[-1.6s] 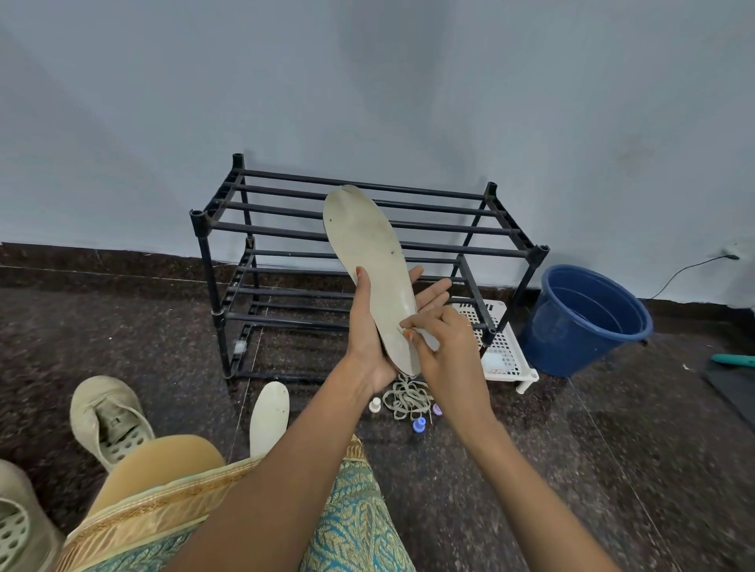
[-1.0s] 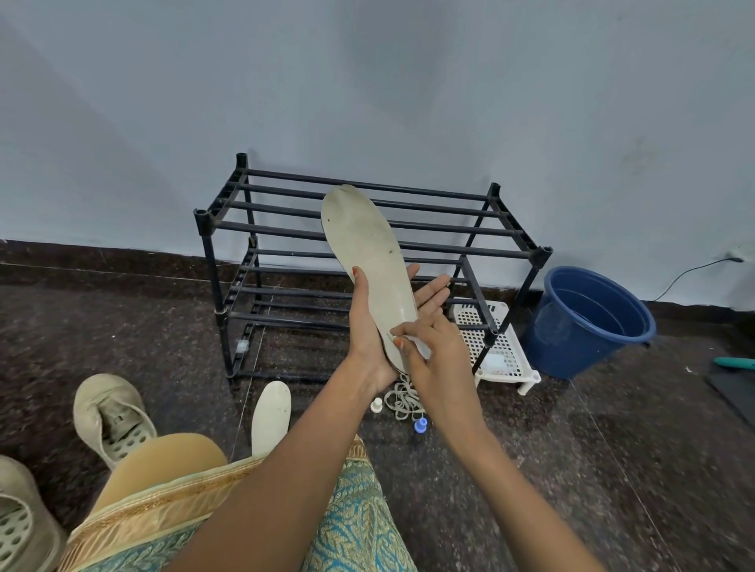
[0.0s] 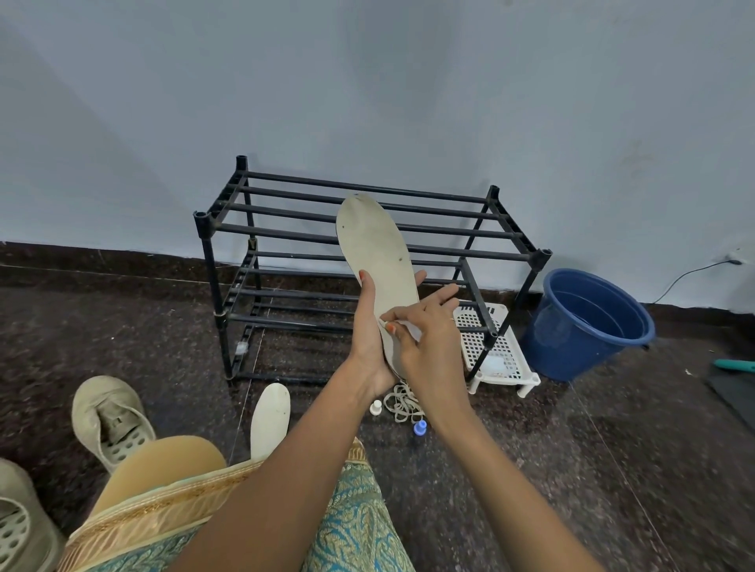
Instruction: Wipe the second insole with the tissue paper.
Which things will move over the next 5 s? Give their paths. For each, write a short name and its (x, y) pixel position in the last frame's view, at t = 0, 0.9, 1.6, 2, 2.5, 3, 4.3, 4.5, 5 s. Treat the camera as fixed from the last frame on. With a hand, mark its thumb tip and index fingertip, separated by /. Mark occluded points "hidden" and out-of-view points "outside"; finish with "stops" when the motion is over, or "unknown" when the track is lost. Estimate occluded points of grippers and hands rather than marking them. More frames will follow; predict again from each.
white tissue paper: (407, 329) (409, 345) (409, 342) (410, 343) (410, 349) (425, 335) (413, 354) (412, 349) (418, 349)
right hand: (391, 324)/(380, 314) (390, 338)/(378, 332) (390, 337)/(376, 331) (391, 339)/(378, 335) (392, 345)/(379, 336) (413, 328)/(404, 315) (394, 349)/(380, 343) (392, 344)/(380, 337) (399, 343)/(391, 334)

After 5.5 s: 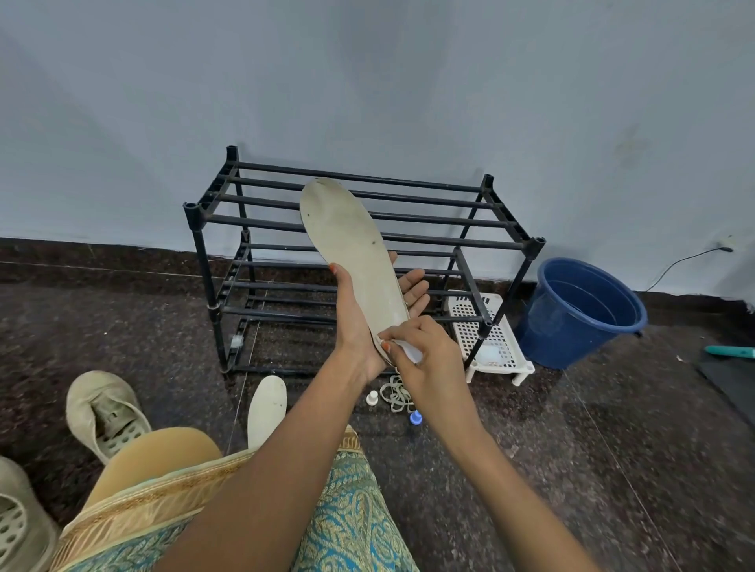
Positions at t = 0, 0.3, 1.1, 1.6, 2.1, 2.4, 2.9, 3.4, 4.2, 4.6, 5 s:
cream insole: (359, 263) (366, 262) (374, 267) (368, 265) (369, 266) (364, 267) (363, 265) (364, 263) (367, 263) (358, 259) (360, 259)
white tissue paper: (408, 350) (417, 332) (425, 327) (430, 350) (426, 333) (430, 348) (428, 338) (430, 339) (430, 336) (424, 356) (427, 347)
left hand: (338, 261)/(402, 258) (345, 261)/(408, 262) (346, 261)/(416, 266) (340, 262)/(406, 261) (341, 262)/(407, 261) (334, 264)/(402, 259) (332, 263)/(400, 256) (334, 262)/(405, 259) stops
right hand: (386, 343)/(376, 333) (399, 323)/(393, 315) (408, 318)/(403, 308) (413, 345)/(403, 336) (412, 329)/(403, 319) (412, 345)/(402, 334) (412, 334)/(403, 323) (413, 334)/(405, 326) (413, 332)/(403, 323) (408, 349)/(396, 339) (411, 342)/(401, 329)

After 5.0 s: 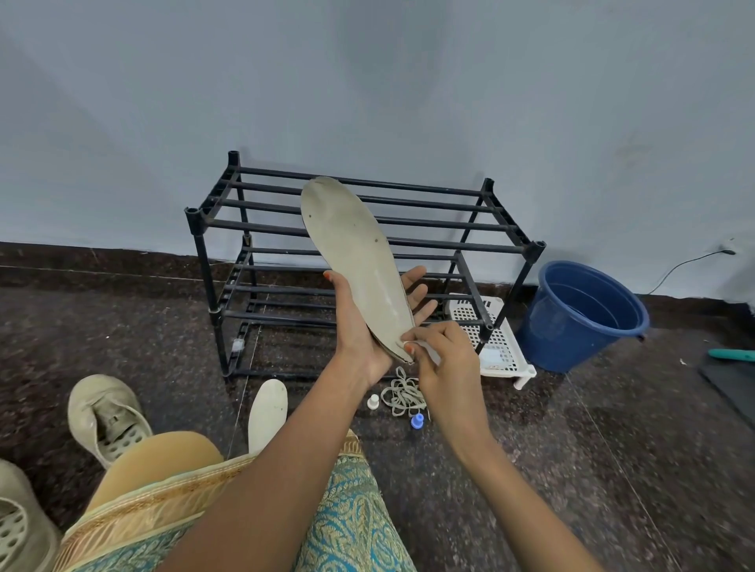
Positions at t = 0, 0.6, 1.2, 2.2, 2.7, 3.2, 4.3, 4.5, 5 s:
cream insole: (360, 263) (362, 266) (368, 268) (370, 269) (372, 271) (363, 279) (359, 271) (356, 276) (359, 277)
white tissue paper: (427, 351) (418, 355) (406, 351) (405, 343) (407, 347) (412, 366) (414, 368) (419, 374) (431, 357)
left hand: (332, 267)/(410, 264) (334, 267)/(419, 267) (342, 267)/(425, 280) (347, 267)/(418, 297) (349, 266)/(419, 291) (341, 269)/(412, 284) (337, 267)/(409, 283) (336, 269)/(407, 279) (336, 270)/(406, 276)
right hand: (411, 346)/(401, 333) (401, 350)/(391, 340) (386, 348)/(372, 340) (385, 340)/(372, 332) (387, 342)/(374, 340) (390, 362)/(375, 358) (395, 362)/(380, 359) (400, 367)/(385, 365) (423, 357)/(408, 348)

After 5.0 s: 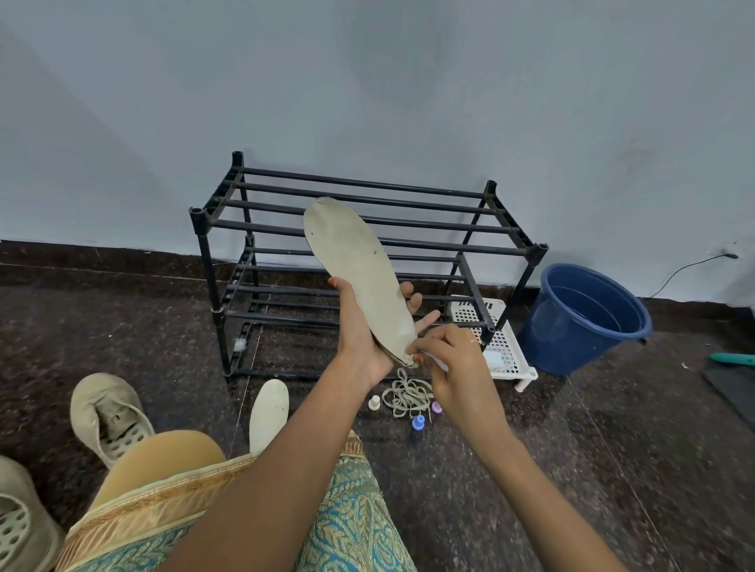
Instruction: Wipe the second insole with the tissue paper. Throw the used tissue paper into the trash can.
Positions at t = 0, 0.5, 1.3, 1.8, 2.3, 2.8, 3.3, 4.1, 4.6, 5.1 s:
cream insole: (362, 278) (356, 275) (352, 272) (357, 280) (355, 280) (370, 278) (375, 282) (380, 319) (343, 395) (336, 439)
white tissue paper: (433, 359) (420, 371) (416, 367) (427, 343) (428, 358) (427, 345) (427, 319) (418, 346) (372, 416) (357, 455)
left hand: (340, 271)/(409, 277) (334, 271)/(407, 281) (333, 270)/(406, 279) (335, 271)/(404, 276) (335, 273)/(405, 276) (349, 270)/(421, 288) (354, 275)/(435, 290) (374, 326)/(378, 321) (335, 399)/(338, 392) (327, 439)/(329, 432)
right hand: (425, 358)/(410, 349) (404, 367)/(390, 362) (394, 360)/(381, 356) (417, 346)/(405, 336) (414, 354)/(403, 345) (411, 338)/(403, 329) (408, 309)/(403, 303) (397, 337)/(400, 333) (353, 410)/(355, 407) (346, 450)/(345, 449)

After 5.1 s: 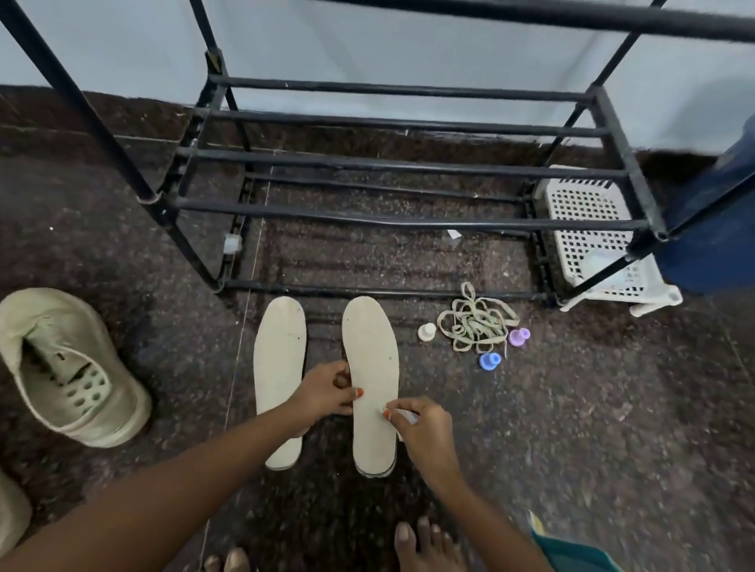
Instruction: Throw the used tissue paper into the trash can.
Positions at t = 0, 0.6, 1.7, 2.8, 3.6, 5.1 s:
white tissue paper: (405, 416) (399, 411) outside outside outside outside
left hand: (360, 388)/(364, 378) (355, 387)/(341, 376) unknown

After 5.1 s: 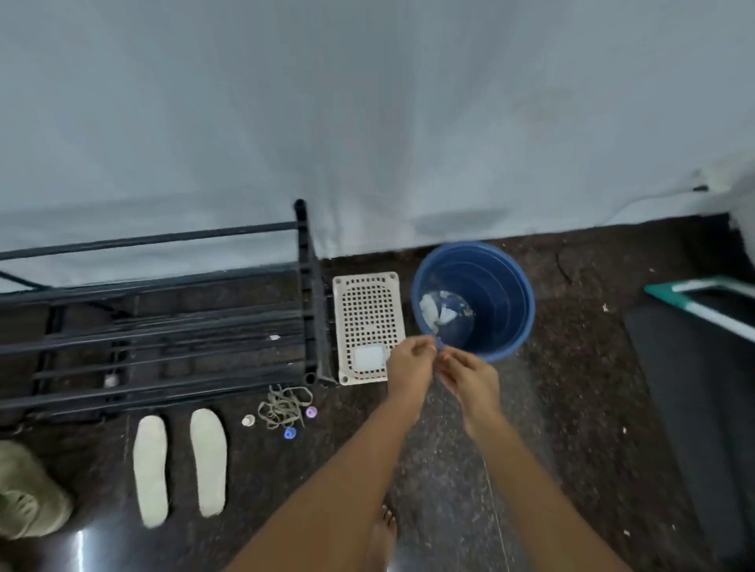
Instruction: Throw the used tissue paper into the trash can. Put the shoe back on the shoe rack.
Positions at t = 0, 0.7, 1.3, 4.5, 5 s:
beige perforated shoe: (28, 491) (28, 491) (28, 491) outside outside
left hand: (431, 348)/(437, 342) outside/(9, 453) outside outside outside
right hand: (440, 358)/(436, 349) (85, 441)/(82, 430) outside outside outside

